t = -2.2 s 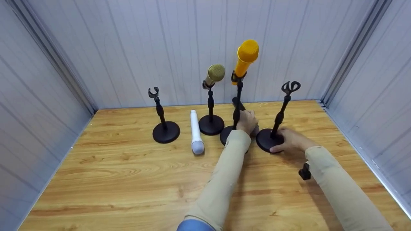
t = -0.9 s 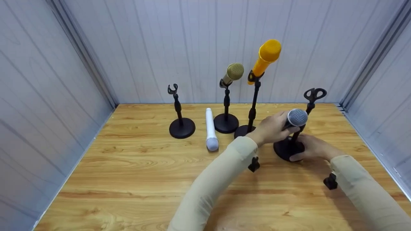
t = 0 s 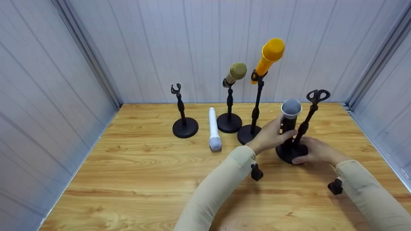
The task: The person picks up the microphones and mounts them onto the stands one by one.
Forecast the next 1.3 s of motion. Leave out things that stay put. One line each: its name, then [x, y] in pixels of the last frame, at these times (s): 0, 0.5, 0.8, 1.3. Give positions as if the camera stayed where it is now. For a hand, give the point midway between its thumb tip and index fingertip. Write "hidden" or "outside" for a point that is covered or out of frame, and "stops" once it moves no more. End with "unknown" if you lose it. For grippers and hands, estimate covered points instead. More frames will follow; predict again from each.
black microphone with silver mesh head: [289, 122] [278, 122] [265, 118] [249, 112]
black microphone stand with looped spring clip: [304, 127] [299, 130] [292, 134] [276, 138]
left hand: [293, 121] [282, 121] [270, 118] [251, 111]
right hand: [290, 151] [287, 153] [280, 157] [266, 162]

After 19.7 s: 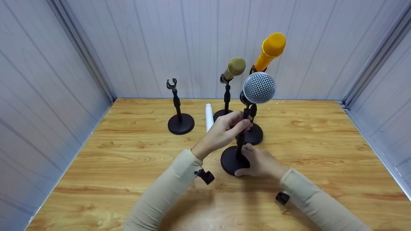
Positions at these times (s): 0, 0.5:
right hand: [236, 161] [239, 141]

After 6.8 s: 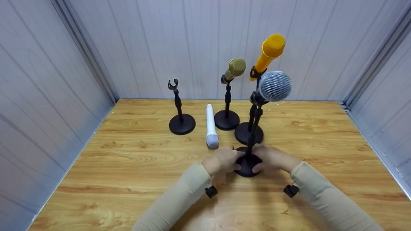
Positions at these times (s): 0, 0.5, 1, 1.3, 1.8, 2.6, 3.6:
black microphone with silver mesh head: [266, 92] [298, 87] [318, 76] [319, 72] stops
black microphone stand with looped spring clip: [252, 133] [276, 130] [291, 121] [293, 118] stops
left hand: [241, 160] [261, 154] [272, 145] [272, 140] [273, 137] [274, 139] [267, 137]
right hand: [248, 162] [268, 157] [281, 146] [283, 142] stops

